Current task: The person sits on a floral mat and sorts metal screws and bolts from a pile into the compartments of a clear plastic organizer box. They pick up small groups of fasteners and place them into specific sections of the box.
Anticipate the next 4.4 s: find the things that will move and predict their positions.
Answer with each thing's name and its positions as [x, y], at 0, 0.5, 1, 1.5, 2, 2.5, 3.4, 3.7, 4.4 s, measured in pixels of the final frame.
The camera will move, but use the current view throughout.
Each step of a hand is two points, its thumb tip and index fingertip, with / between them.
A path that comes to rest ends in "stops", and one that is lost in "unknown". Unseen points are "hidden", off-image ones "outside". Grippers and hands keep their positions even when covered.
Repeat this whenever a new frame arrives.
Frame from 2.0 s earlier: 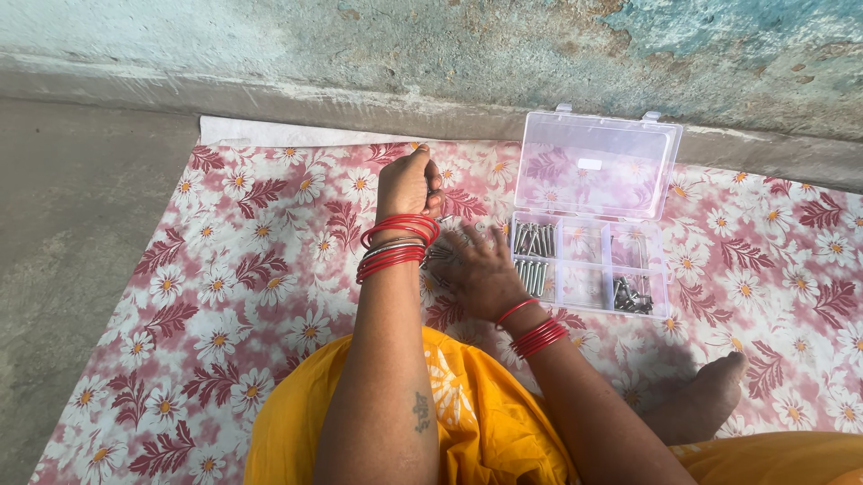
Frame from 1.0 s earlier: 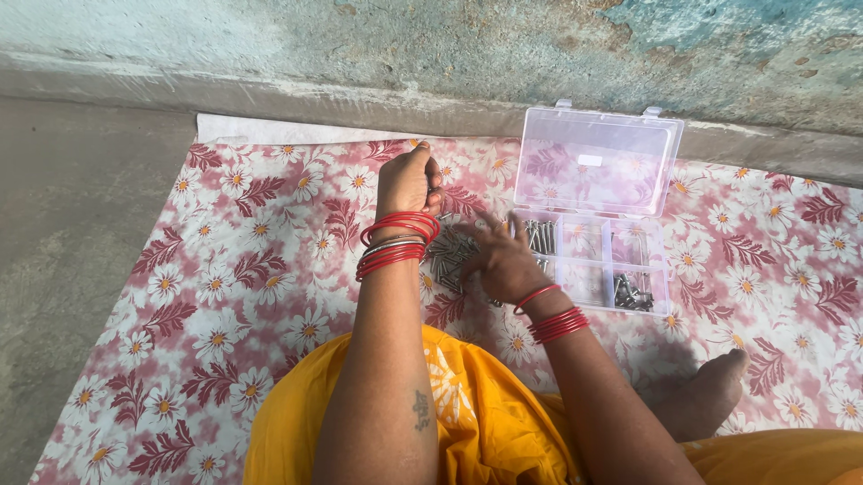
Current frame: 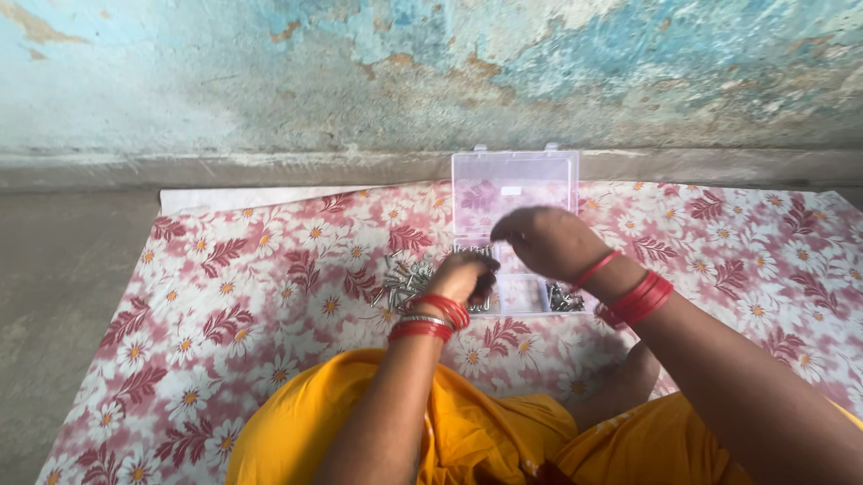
small black screw: hidden hidden hidden hidden hidden [565, 321] [560, 257] [554, 256] hidden
left hand: [491, 261]/[496, 268] [531, 313]/[537, 329] [543, 321]/[552, 334] [574, 333]/[578, 346] [577, 337]/[572, 349] [583, 331]/[576, 341] [553, 257]/[552, 263] [549, 256]/[548, 262] [504, 224]/[505, 232]
right hand: [512, 236]/[496, 237] [542, 312]/[539, 308] [548, 322]/[554, 313] [576, 334]/[574, 322] [569, 321]/[572, 322] [575, 314]/[581, 318] [572, 258]/[566, 248] [570, 257]/[565, 249] [570, 272]/[555, 272]

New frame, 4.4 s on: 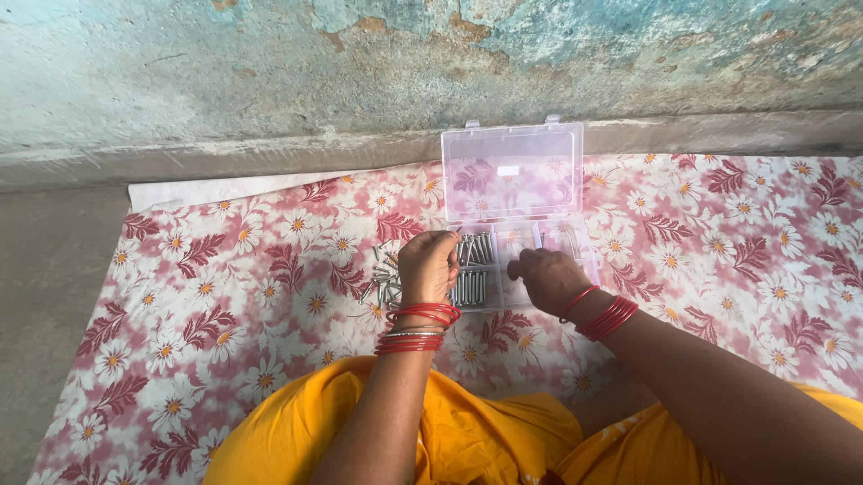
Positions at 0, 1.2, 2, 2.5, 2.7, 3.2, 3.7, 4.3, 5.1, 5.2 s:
handful of small black screws: hidden hidden [304, 233] [319, 238] [321, 241] [321, 238] [330, 240] [347, 241] stops
left hand: [454, 234]/[456, 241] [453, 239]/[454, 243] [295, 196]/[302, 200] [316, 205]/[322, 214] [318, 207]/[324, 215] [317, 207]/[323, 215] [325, 208]/[331, 216] [344, 211]/[349, 217] stops
right hand: [529, 273]/[515, 275] [513, 289]/[515, 282] [590, 195]/[585, 190] [620, 176]/[613, 175] [596, 193]/[586, 188] [571, 228]/[548, 220] [544, 243]/[526, 235] [527, 255]/[504, 241] [518, 254]/[504, 239] [516, 251]/[503, 238]

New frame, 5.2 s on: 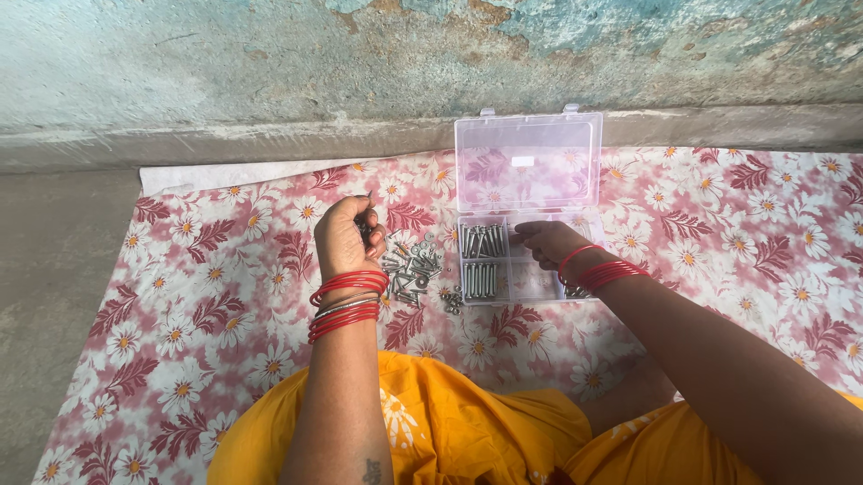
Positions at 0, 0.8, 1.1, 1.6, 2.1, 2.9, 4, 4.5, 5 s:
thin silver screw: hidden [536, 243] [537, 241] [533, 241] hidden hidden [454, 280] [443, 282] hidden
small black screw: hidden hidden hidden hidden hidden hidden [382, 195] [389, 193] [423, 208]
left hand: [362, 199]/[368, 204] [360, 200]/[367, 205] [360, 199]/[367, 205] [363, 201]/[370, 206] [365, 201]/[371, 206] [366, 201]/[371, 206] [373, 199]/[379, 204] [379, 199]/[383, 205] [414, 213]/[413, 217]
right hand: [529, 244]/[516, 230] [547, 199]/[518, 222] [539, 205]/[519, 224] [523, 221]/[515, 227] [515, 232]/[507, 233] [521, 222]/[517, 221] [457, 249]/[442, 258] [464, 234]/[432, 253] [457, 219]/[433, 222]

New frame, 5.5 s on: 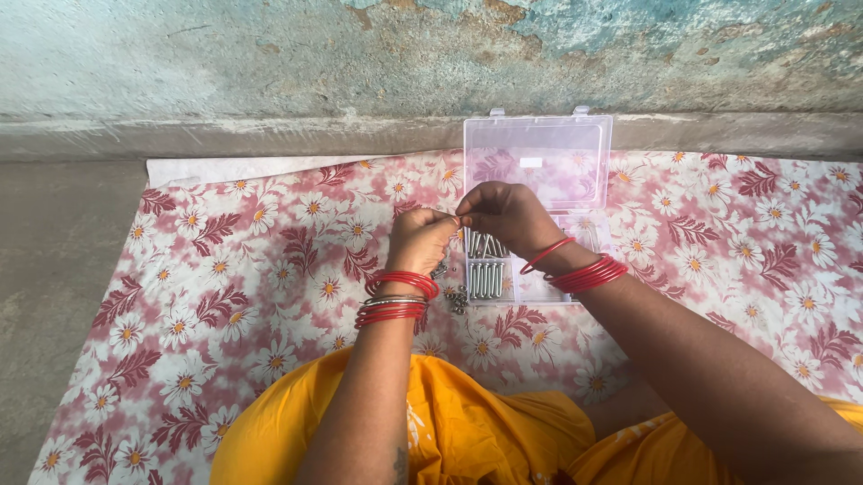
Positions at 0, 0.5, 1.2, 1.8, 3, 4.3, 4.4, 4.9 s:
small black screw: [458, 218] [518, 223] hidden hidden hidden hidden hidden hidden
left hand: [456, 219]/[456, 224] [466, 220]/[470, 228] [463, 217]/[471, 228] [467, 214]/[475, 227] [471, 213]/[479, 225] [473, 220]/[499, 234] [473, 223]/[503, 233] [481, 228]/[498, 230]
right hand: [466, 222]/[462, 214] [526, 214]/[524, 215] [524, 230]/[522, 229] [549, 229]/[535, 230] [519, 249]/[520, 234] [505, 241]/[493, 232] [504, 241]/[498, 232] [497, 251]/[490, 244]

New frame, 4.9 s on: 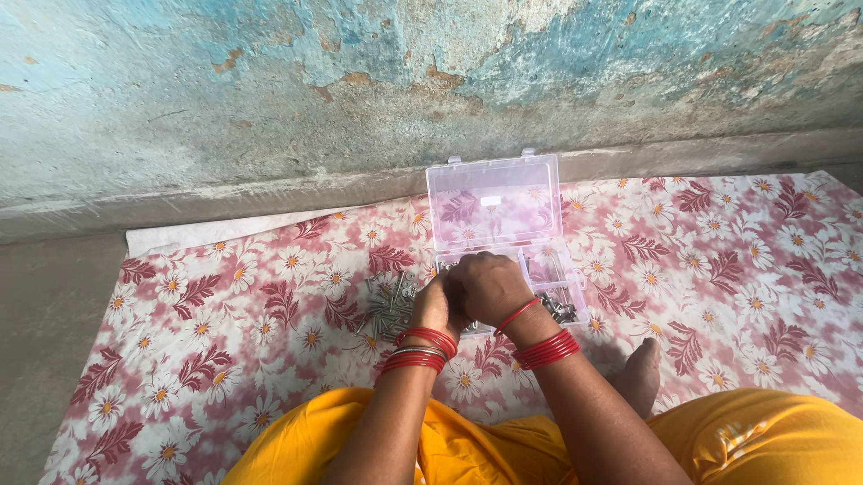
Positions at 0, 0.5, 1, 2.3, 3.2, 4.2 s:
right hand: [464, 289]/[457, 284] [470, 272]/[466, 269] [499, 262]/[498, 262] [514, 287]/[491, 272] [508, 286]/[489, 269] [510, 275]/[496, 264]

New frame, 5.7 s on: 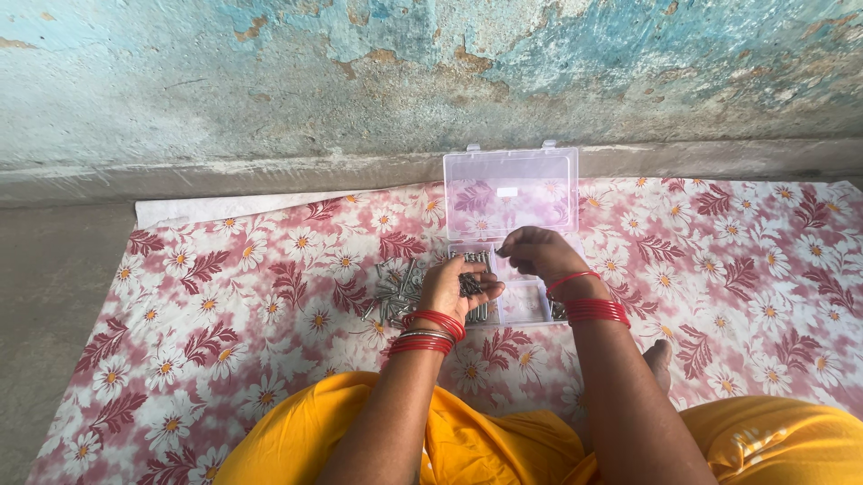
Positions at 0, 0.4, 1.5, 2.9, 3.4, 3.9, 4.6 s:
left hand: [459, 255]/[480, 267] [460, 258]/[481, 267] [472, 263]/[484, 270] [474, 265]/[483, 269] [462, 256]/[484, 264] stops
right hand: [511, 252]/[507, 248] [514, 254]/[516, 248] [533, 276]/[509, 267] [527, 269]/[506, 253] [480, 269]/[478, 260] [477, 278]/[472, 267] [482, 258]/[478, 251]

